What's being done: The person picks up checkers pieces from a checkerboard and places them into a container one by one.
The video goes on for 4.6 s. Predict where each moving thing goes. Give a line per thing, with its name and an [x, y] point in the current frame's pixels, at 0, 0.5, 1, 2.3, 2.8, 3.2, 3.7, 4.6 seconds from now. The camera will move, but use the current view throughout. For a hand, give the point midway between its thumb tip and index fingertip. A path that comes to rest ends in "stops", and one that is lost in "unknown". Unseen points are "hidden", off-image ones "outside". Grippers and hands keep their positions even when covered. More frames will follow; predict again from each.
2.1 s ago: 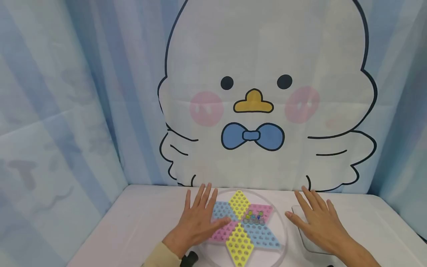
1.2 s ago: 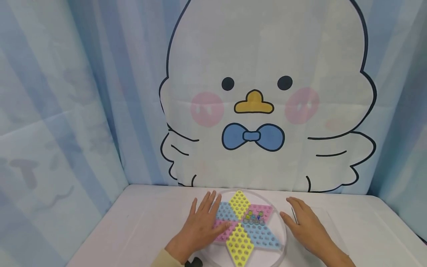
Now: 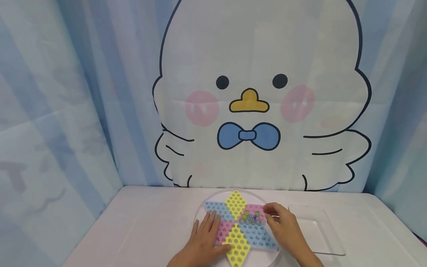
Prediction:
clear glass marble: [259, 222] [259, 222] [257, 219] [256, 218] [261, 214] [268, 209] [291, 204] [297, 220]
right hand: [265, 209] [259, 216] [257, 218] [257, 217] [261, 212] [269, 205] [291, 200] [298, 216]

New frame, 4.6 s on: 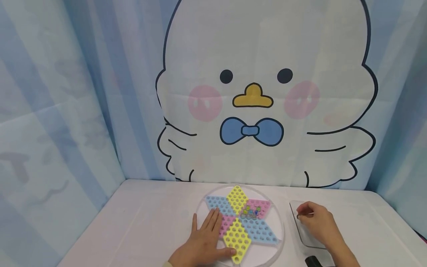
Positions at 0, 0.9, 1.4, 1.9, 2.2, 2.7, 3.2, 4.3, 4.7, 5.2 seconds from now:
right hand: [299, 213] [299, 212] [298, 202] [283, 200] [274, 201] [262, 201] stops

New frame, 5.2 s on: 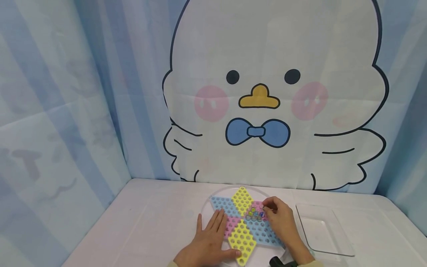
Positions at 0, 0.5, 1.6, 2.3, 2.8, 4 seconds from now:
green glass marble: [264, 208] [266, 202] [297, 204] [313, 214] [314, 219] [310, 220]
right hand: [265, 204] [267, 198] [296, 201] [313, 208] [314, 214] [310, 217]

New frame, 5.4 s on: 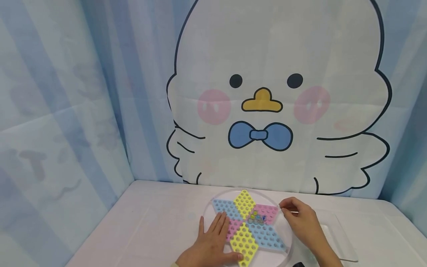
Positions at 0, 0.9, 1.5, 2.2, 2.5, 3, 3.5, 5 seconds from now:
blue glass marble: [265, 218] [265, 218] [264, 217] [264, 216] [264, 214] [268, 209] [276, 208] [314, 215]
right hand: [282, 206] [266, 211] [264, 213] [264, 213] [265, 211] [270, 205] [277, 204] [314, 211]

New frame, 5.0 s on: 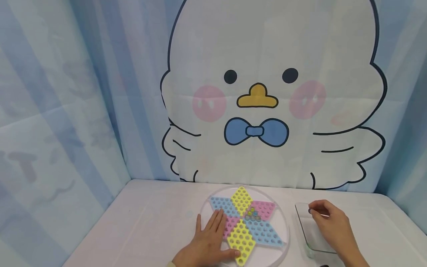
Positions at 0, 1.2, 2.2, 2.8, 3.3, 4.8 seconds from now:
blue glass marble: [310, 211] [310, 221] [310, 241] stops
right hand: [310, 207] [310, 218] [308, 208] [295, 202] [275, 204] [260, 214]

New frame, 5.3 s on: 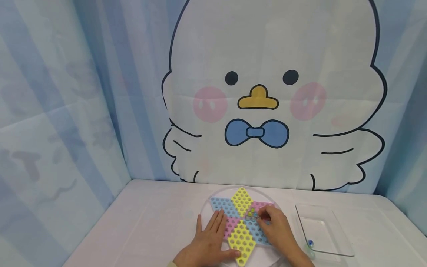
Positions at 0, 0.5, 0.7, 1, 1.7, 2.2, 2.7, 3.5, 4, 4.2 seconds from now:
white glass marble: [259, 218] [259, 215] [261, 215] [265, 213] [279, 210] [293, 211] [300, 211] [311, 217] [312, 221] [310, 223]
right hand: [258, 216] [259, 214] [261, 212] [265, 210] [278, 205] [292, 206] [300, 207] [310, 212] [310, 217] [307, 219]

